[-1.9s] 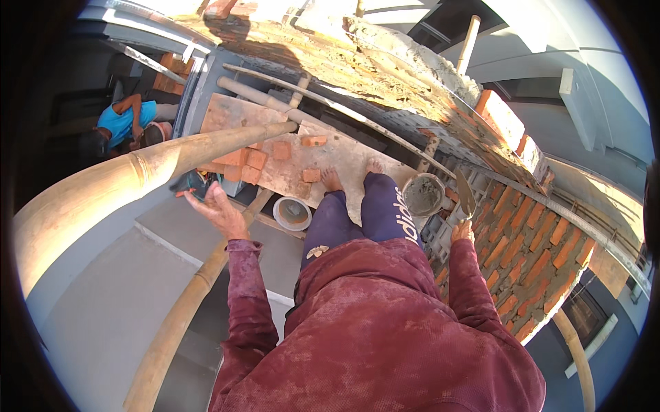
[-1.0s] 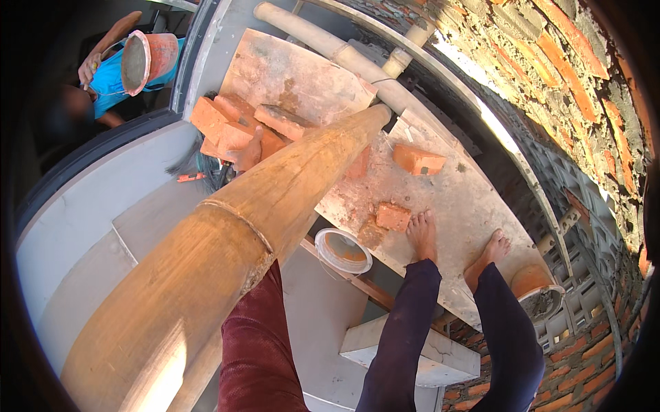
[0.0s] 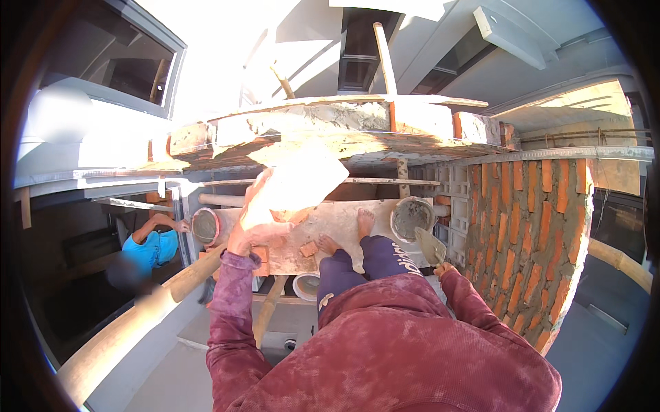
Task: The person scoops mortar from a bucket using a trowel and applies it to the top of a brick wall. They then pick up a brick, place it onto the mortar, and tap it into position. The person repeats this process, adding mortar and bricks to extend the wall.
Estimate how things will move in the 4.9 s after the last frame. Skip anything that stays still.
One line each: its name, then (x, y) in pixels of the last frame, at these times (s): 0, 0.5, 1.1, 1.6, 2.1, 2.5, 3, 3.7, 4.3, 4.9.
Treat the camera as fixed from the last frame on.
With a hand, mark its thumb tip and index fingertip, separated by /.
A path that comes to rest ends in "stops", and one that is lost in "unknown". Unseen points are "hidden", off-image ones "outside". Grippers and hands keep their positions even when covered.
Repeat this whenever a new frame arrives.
metal mason's trowel: (431, 248) (448, 275) (438, 274) (387, 114) (373, 96) (365, 83) (346, 98) (359, 83) (361, 108) (351, 97)
orange clay brick: (304, 180) (349, 107) (355, 113) (350, 115) (351, 117) (345, 116) stops
left hand: (291, 223)/(283, 170) (330, 127)/(337, 92) (324, 133)/(350, 100) (329, 129)/(339, 98) (335, 131)/(340, 100) (325, 121)/(319, 96) stops
right hand: (436, 270)/(439, 269) (435, 300)/(436, 300) (418, 303)/(422, 301) (386, 179)/(399, 160) (367, 157)/(376, 142) (365, 146)/(375, 135) (349, 149)/(358, 137) (354, 143)/(364, 135) (354, 157)/(365, 149) (355, 145)/(363, 135)

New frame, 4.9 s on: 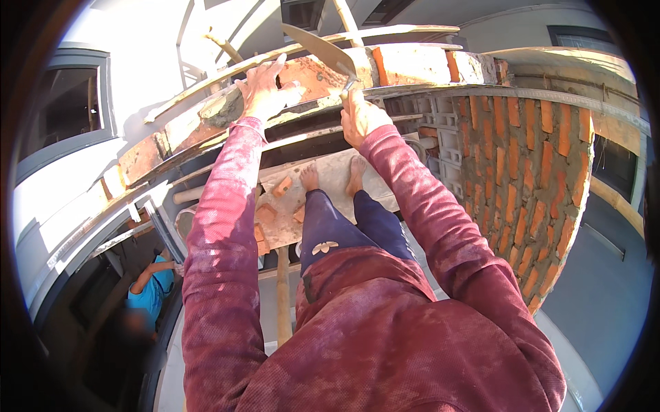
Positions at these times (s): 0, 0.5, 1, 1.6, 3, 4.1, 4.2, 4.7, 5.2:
metal mason's trowel: (326, 53) (325, 53) (322, 58) (299, 142) (433, 134) (297, 49) (288, 52) (232, 69) (196, 97)
left hand: (296, 87)/(283, 57) (298, 87)/(282, 57) (297, 87)/(278, 58) (317, 89)/(317, 68) (344, 113)/(341, 85) (366, 109)/(352, 81) (366, 108)/(352, 80) (337, 200)/(319, 185) (352, 254)/(334, 246)
right hand: (343, 111)/(350, 97) (346, 114)/(351, 95) (350, 115)/(353, 102) (338, 148)/(340, 141) (463, 168)/(464, 163) (337, 44)/(337, 42) (329, 44)/(329, 41) (282, 51)/(281, 44) (266, 108)/(247, 90)

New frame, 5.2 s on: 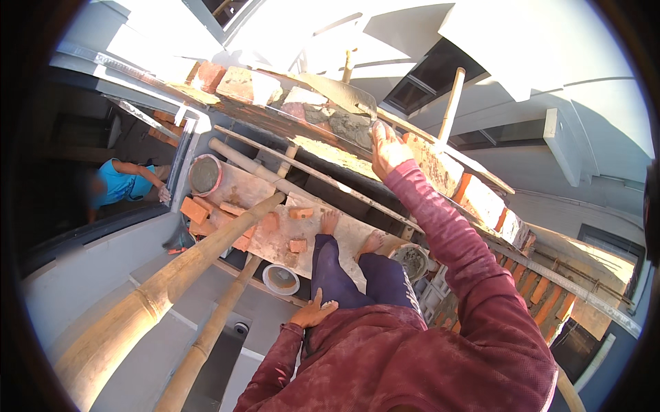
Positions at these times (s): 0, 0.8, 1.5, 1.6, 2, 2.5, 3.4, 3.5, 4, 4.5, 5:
metal mason's trowel: (345, 96) (413, 253) (379, 245) (371, 232) (304, 218) (369, 231) (494, 283) (472, 280) (424, 237) (344, 191) (309, 199)
cement-crusted mortar bucket: (409, 262) (409, 262) (394, 257) (377, 250) (327, 225) (318, 228) stops
left hand: (335, 304)/(319, 288) (332, 302)/(329, 282) (325, 314)/(319, 300) (325, 313)/(319, 300) (314, 316)/(311, 303) (315, 309)/(311, 297) (335, 330)/(346, 318) (349, 322)/(358, 310) (333, 313)/(333, 304) (424, 383)/(453, 371) (400, 343)/(420, 329)
right hand: (380, 152)/(380, 128) (412, 275)/(414, 274) (379, 270)/(379, 269) (367, 266)/(368, 264) (313, 245)/(313, 243) (363, 255)/(362, 257) (483, 299)/(482, 300) (468, 295)/(465, 295) (425, 254)/(424, 255) (354, 204)/(357, 206) (314, 208)/(318, 210)

